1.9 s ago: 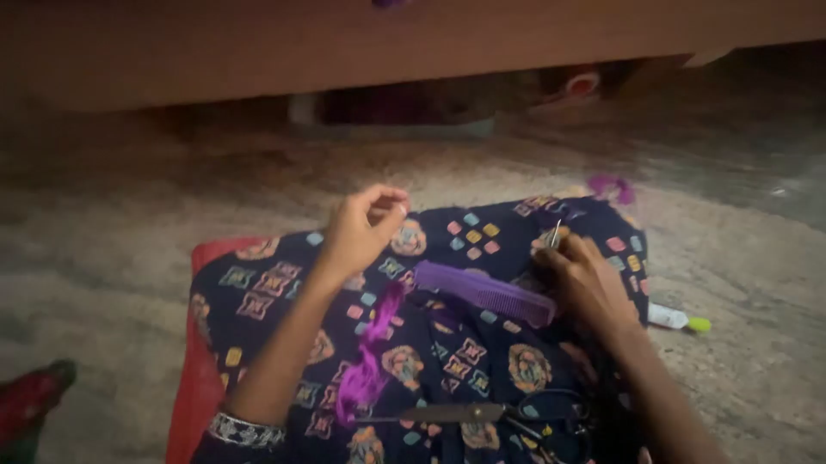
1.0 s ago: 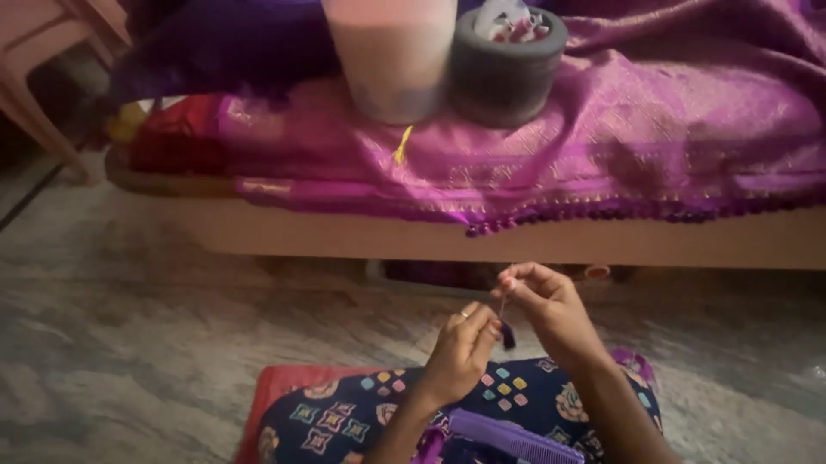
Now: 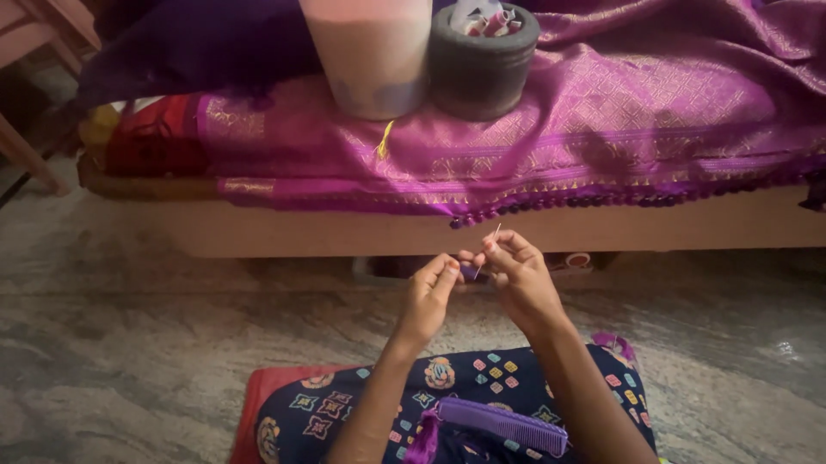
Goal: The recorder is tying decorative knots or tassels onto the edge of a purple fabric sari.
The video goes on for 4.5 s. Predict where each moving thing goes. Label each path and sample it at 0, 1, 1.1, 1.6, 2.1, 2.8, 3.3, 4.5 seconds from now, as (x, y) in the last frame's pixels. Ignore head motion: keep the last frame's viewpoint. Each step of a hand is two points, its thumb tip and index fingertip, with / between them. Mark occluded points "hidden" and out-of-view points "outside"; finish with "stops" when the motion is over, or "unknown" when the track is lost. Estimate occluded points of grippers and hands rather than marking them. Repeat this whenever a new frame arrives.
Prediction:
purple sari with gold border: (549, 139) (546, 145) (547, 144) (553, 147) (555, 150) (563, 149) (566, 149) (580, 154)
left hand: (455, 264)/(470, 270) (445, 229)/(443, 232) (444, 230)/(444, 230) (448, 231)/(449, 232) (449, 233)/(452, 233) (448, 230)/(450, 232) (443, 209)/(451, 237) (459, 240)/(462, 228)
right hand: (489, 244)/(487, 243) (457, 248)/(453, 242) (457, 245)/(454, 238) (458, 244)/(454, 238) (459, 245)/(455, 238) (467, 243)/(484, 227) (463, 220)/(458, 223) (471, 230)/(471, 224)

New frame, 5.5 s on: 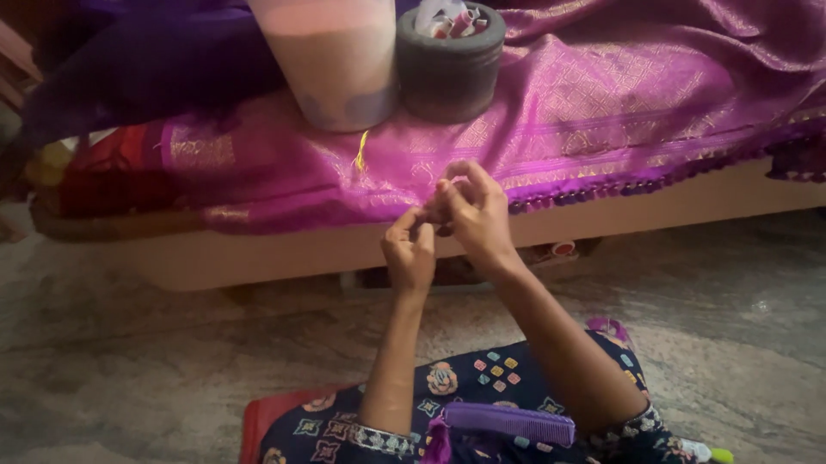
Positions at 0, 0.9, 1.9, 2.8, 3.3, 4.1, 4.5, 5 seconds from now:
purple plastic comb: (510, 423) (510, 423) (463, 368) (512, 416) stops
magenta silk thread bundle: (438, 442) (438, 442) (405, 421) (341, 424) stops
violet thread tassel: (445, 228) (445, 226) hidden hidden (427, 245) stops
purple sari with gold border: (523, 142) (511, 128) hidden hidden hidden (468, 156) stops
left hand: (428, 221)/(437, 209) (431, 211)/(442, 197) outside outside (381, 400)/(373, 383) (438, 352)/(432, 345) (437, 335)/(436, 332) (419, 365)/(418, 362)
right hand: (443, 179)/(439, 178) (465, 201)/(467, 197) (490, 370)/(483, 358) (456, 408)/(459, 397) (466, 388)/(464, 382) (460, 350)/(455, 338) (476, 366)/(473, 360) (453, 387)/(441, 375)

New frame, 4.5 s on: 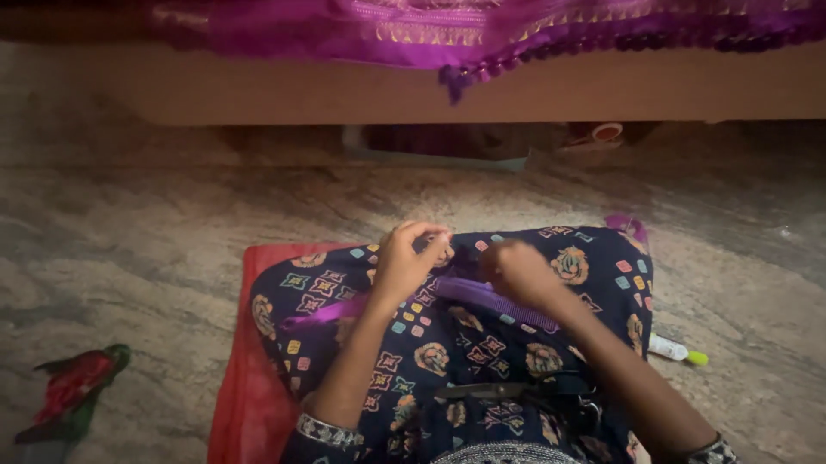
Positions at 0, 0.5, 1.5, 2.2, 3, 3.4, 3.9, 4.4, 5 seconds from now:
thin metal crochet needle: hidden hidden (480, 231) (503, 212) hidden hidden hidden hidden hidden
violet thread tassel: (452, 85) (452, 85) (452, 85) (452, 85) (452, 85) (497, 102) (524, 86) (517, 85) (528, 86)
dark purple thread tassel: hidden hidden hidden (466, 230) (489, 231) (498, 241) hidden hidden hidden
purple sari with gold border: (524, 19) (524, 19) (524, 19) (524, 19) (524, 19) (583, 2) stops
left hand: (447, 236)/(447, 233) (423, 265)/(422, 262) (474, 250)/(471, 249) (449, 230)/(448, 234) (438, 100)/(428, 93) (459, 104)/(454, 100) (469, 129)/(464, 127) stops
right hand: (481, 276)/(479, 270) (453, 293)/(443, 280) (485, 215)/(484, 217) (505, 193)/(505, 196) (498, 195)/(502, 197) (498, 200)/(501, 201) (493, 153)/(487, 134) (492, 133)/(483, 120) (491, 133)/(481, 123)

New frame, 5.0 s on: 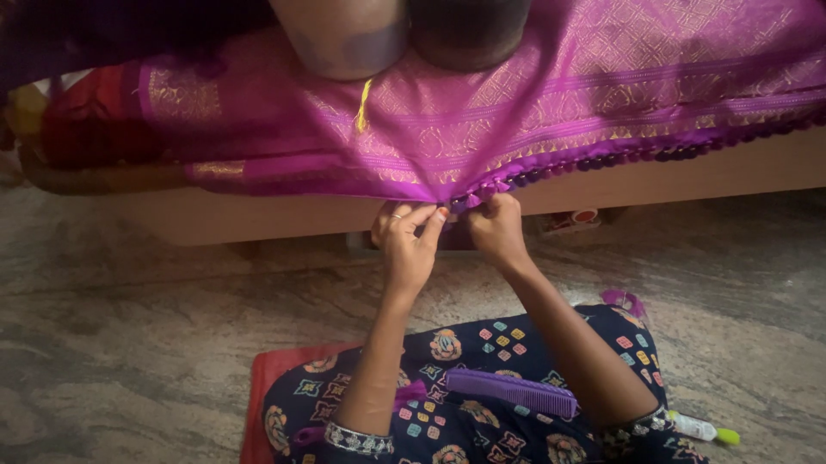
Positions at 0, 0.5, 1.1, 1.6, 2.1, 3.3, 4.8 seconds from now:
dark purple thread tassel: hidden hidden hidden (450, 214) (456, 224) (457, 237) (446, 216)
purple sari with gold border: (527, 101) (531, 102) (541, 100) (548, 112) (552, 121) (558, 118) (542, 114)
left hand: (444, 212)/(439, 207) (445, 214)/(439, 208) (440, 215)/(440, 200) (444, 209)/(451, 209) (455, 199)/(465, 191) (460, 210)/(467, 200) (442, 219)/(446, 211)
right hand: (466, 208)/(456, 200) (456, 218)/(455, 209) (450, 194)/(451, 185) (458, 155)/(449, 154) (479, 149)/(478, 145) (489, 158)/(491, 149) (481, 273)/(478, 263)

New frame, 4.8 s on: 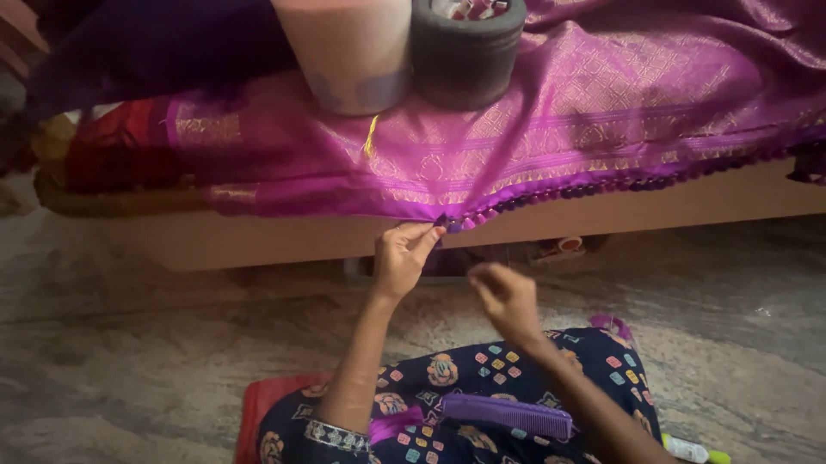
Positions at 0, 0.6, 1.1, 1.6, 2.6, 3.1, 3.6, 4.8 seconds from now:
right hand: (474, 283)/(471, 274) (441, 226)/(443, 211) (441, 221)/(445, 215) (444, 223)/(449, 214) (446, 219)/(447, 210) (442, 259)/(436, 247) (444, 268)/(431, 250) (441, 217)/(437, 220)

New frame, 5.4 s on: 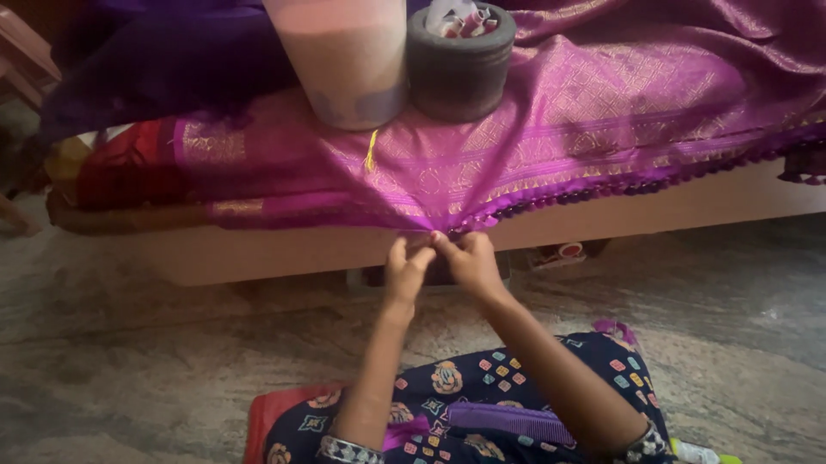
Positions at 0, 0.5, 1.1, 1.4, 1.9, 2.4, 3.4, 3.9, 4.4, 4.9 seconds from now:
purple plastic comb: (511, 420) (511, 420) (511, 420) (511, 420) (511, 420) (511, 420) (511, 420) (502, 418) (492, 298) (497, 254)
dark purple thread tassel: (445, 241) (448, 237) (448, 234) (448, 233) (447, 231) (444, 232) (438, 236) (432, 243) (426, 246) (425, 246)
purple sari with gold border: (529, 139) (525, 133) (522, 127) (523, 135) (525, 133) (522, 134) (515, 139) (514, 139) stops
left hand: (430, 250)/(426, 234) (435, 229)/(443, 232) (437, 232)/(432, 223) (435, 232)/(429, 231) (433, 219)/(438, 226) (437, 234)/(433, 229) (426, 226)/(431, 233) (425, 226)/(431, 227) (417, 227)/(427, 229) (416, 229)/(421, 228)
right hand: (435, 237)/(439, 252) (437, 239)/(427, 244) (436, 216)/(432, 219) (437, 223)/(440, 238) (442, 234)/(430, 240) (439, 221)/(427, 222) (432, 241)/(421, 248) (515, 439)/(510, 401) (505, 296)/(494, 295) (504, 255)/(487, 248)

